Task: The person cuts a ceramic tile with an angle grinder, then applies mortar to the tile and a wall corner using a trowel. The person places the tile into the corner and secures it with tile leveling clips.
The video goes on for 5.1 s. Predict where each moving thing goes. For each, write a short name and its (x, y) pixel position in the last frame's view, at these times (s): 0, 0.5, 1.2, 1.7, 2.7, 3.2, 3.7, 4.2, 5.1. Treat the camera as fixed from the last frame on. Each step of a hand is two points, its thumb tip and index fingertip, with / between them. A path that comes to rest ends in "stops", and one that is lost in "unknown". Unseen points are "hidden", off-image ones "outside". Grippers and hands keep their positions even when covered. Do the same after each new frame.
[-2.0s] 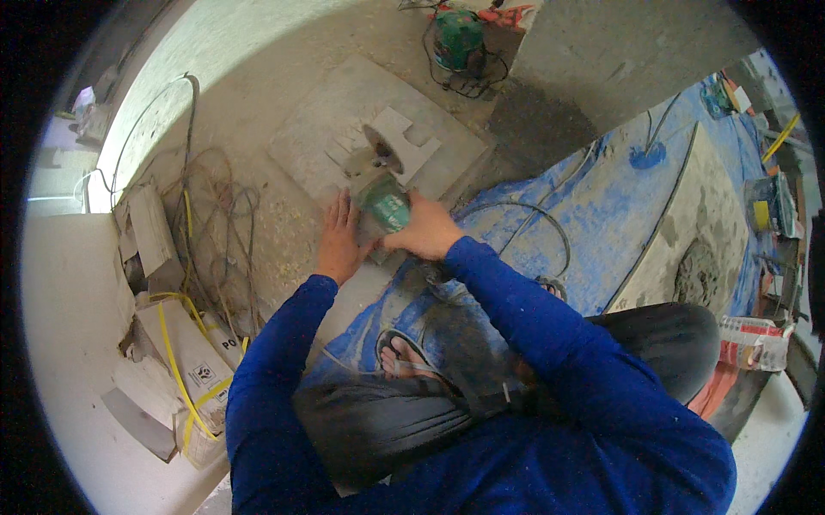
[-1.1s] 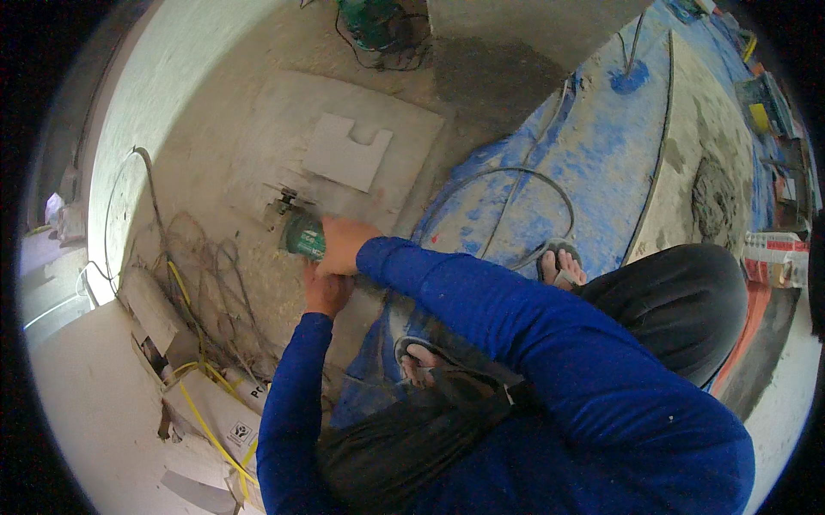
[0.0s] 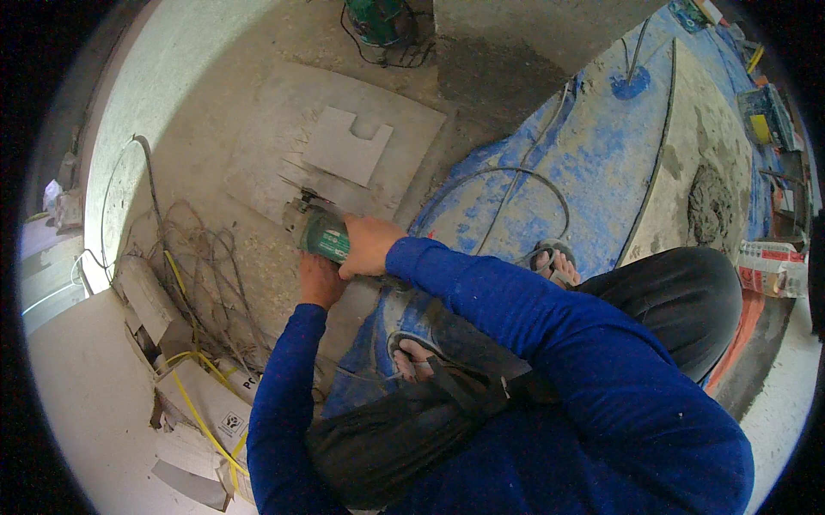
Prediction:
green angle grinder: (326, 236) (334, 239) (343, 244) (351, 247) (369, 233) (357, 208) (364, 191) (385, 162) (302, 176)
narrow white tile strip: hidden hidden hidden hidden hidden (298, 202) (298, 202) (298, 188) (289, 287)
left hand: (349, 268)/(336, 244) (352, 265)/(339, 238) (348, 261)/(340, 234) (342, 261)/(335, 232) (342, 246)/(324, 222) (369, 210)/(380, 195) (372, 203)/(377, 197) (376, 178)/(320, 148) (282, 264)/(282, 260)
right hand: (345, 274)/(353, 233) (353, 278)/(361, 237) (365, 284)/(371, 241) (372, 287)/(379, 243) (390, 269)/(402, 220) (378, 241)/(395, 188) (383, 222)/(400, 171) (406, 197)/(429, 141) (325, 192)/(336, 159)

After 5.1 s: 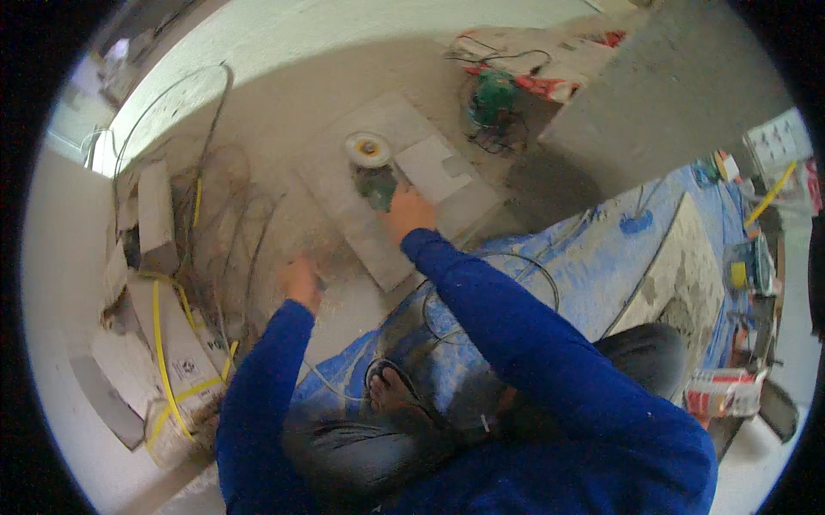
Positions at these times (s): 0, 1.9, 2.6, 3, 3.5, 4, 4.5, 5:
narrow white tile strip: (307, 274) (372, 319) (354, 291) (357, 284) (403, 318) hidden hidden hidden
notched white tile: (433, 169) (432, 169) (420, 105) (431, 75) (444, 47) (444, 47) hidden hidden
left hand: (305, 253)/(304, 251) (357, 330)/(363, 298) (350, 317)/(354, 295) (371, 316)/(361, 299) (406, 315)/(398, 304) unknown
right hand: (380, 212)/(402, 192) (431, 214)/(460, 173) (413, 130)/(440, 112) (406, 107)/(424, 100) (490, 367)/(496, 348) unknown

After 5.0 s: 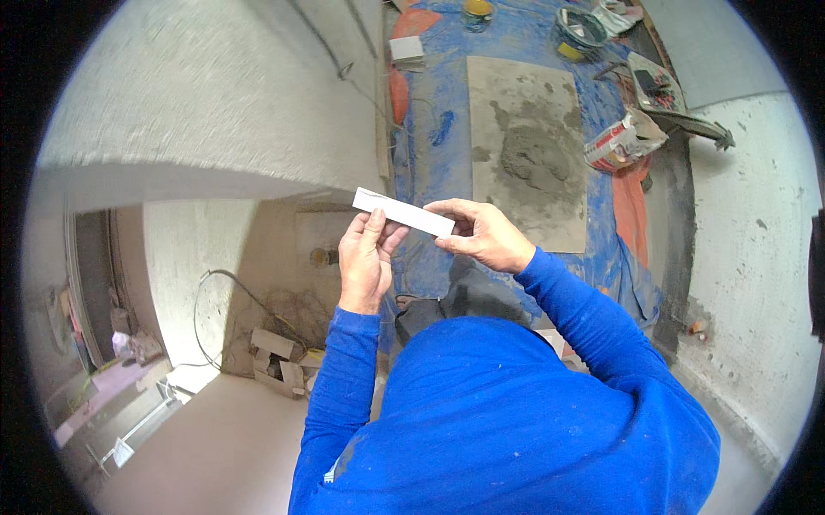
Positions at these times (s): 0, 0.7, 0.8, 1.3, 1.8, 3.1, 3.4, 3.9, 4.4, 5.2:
narrow white tile strip: (404, 212) (477, 155) (478, 136) (499, 25) outside outside outside outside outside outside
left hand: (374, 212)/(384, 212) (481, 146)/(476, 141) (483, 119)/(482, 122) (514, 27)/(509, 25) outside outside outside outside outside outside
right hand: (437, 242)/(425, 211) (516, 210)/(516, 189) (529, 200)/(529, 186) (545, 209)/(548, 214) (560, 137)/(562, 143) outside outside outside outside outside

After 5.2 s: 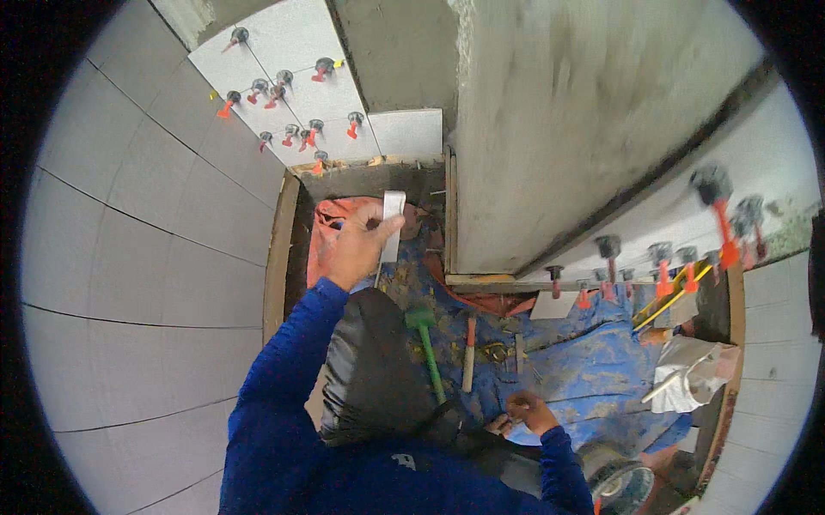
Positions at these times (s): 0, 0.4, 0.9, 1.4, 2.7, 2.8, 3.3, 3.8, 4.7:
narrow white tile strip: (392, 225) (404, 203) (440, 134) (451, 129) stops
left hand: (398, 225)/(390, 227) (404, 191)/(389, 182) (442, 115)/(434, 106) (448, 107)/(444, 99) stops
right hand: (507, 408)/(508, 398) (534, 389)/(545, 381) (581, 425)/(589, 416) (560, 406)/(567, 400) (566, 418)/(574, 413) (566, 419)/(574, 415) (566, 416)/(574, 410) stops

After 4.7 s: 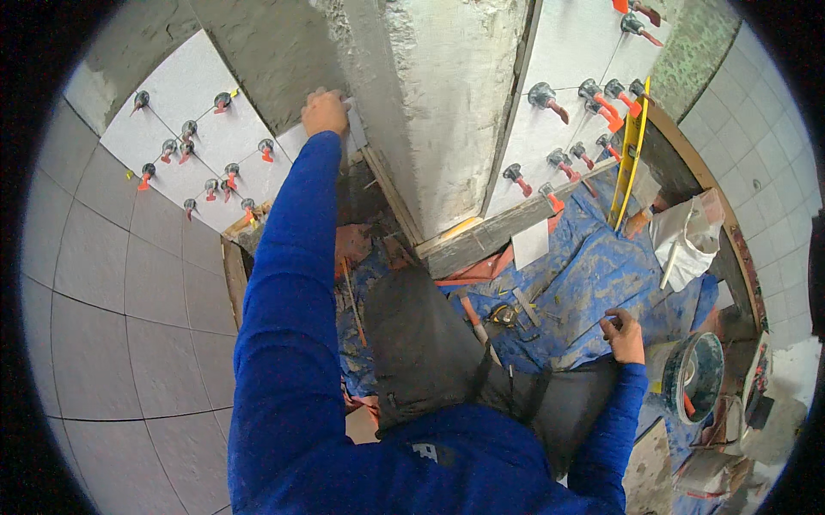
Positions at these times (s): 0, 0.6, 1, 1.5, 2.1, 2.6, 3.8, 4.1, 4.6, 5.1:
narrow white tile strip: (355, 124) (356, 123) (354, 123) (350, 121) (344, 124) (339, 129) (351, 121) (349, 120) (352, 124) (312, 169)
left hand: (348, 104)/(340, 99) (347, 104)/(340, 96) (343, 104)/(336, 93) (335, 107)/(333, 96) (331, 106)/(325, 96) (328, 103)/(322, 97) (337, 106)/(329, 97) (336, 105)/(328, 97) (338, 104)/(332, 100) (279, 155)/(289, 153)
right hand: (604, 324)/(609, 315) (606, 323)/(610, 316) (606, 330)/(613, 322) (606, 332)/(613, 323) (606, 334)/(612, 325) (606, 334)/(612, 325) (611, 337)/(615, 329) (612, 336)/(615, 327) (612, 343)/(619, 334) (621, 364)/(628, 352)

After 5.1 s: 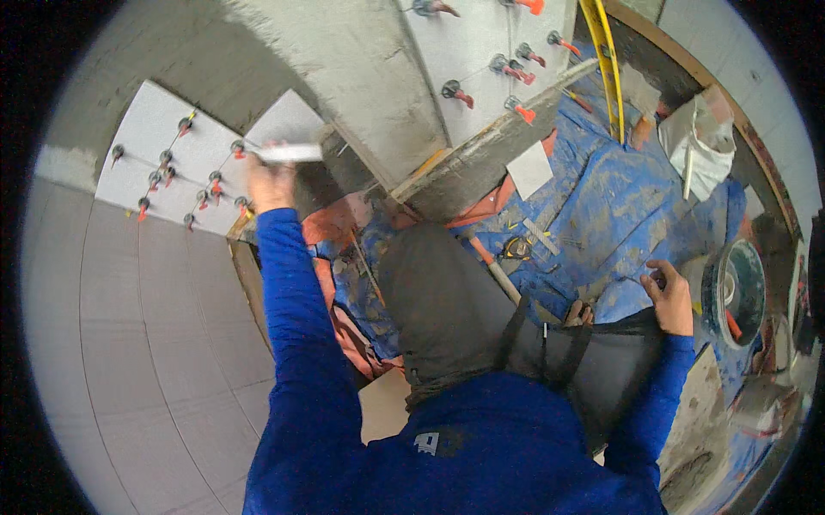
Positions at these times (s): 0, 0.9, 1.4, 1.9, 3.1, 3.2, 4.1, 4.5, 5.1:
narrow white tile strip: (286, 153) (411, 222) (401, 229) (403, 225) (522, 296) (523, 294) (519, 264) (503, 274) (564, 299)
left hand: (253, 151)/(261, 146) (385, 189)/(393, 191) (380, 192)/(388, 196) (383, 190)/(390, 192) (526, 277)/(528, 277) (524, 281)/(528, 280) (528, 237)/(537, 249) (513, 246)/(519, 257) (574, 271)/(584, 279)
right hand: (646, 280)/(651, 266) (623, 268)/(626, 254) (625, 275)/(630, 259) (623, 271)/(625, 255) (647, 280)/(653, 270) (662, 284)/(666, 275) (697, 397)/(689, 397) (717, 268)/(718, 277) (765, 378)/(762, 371)

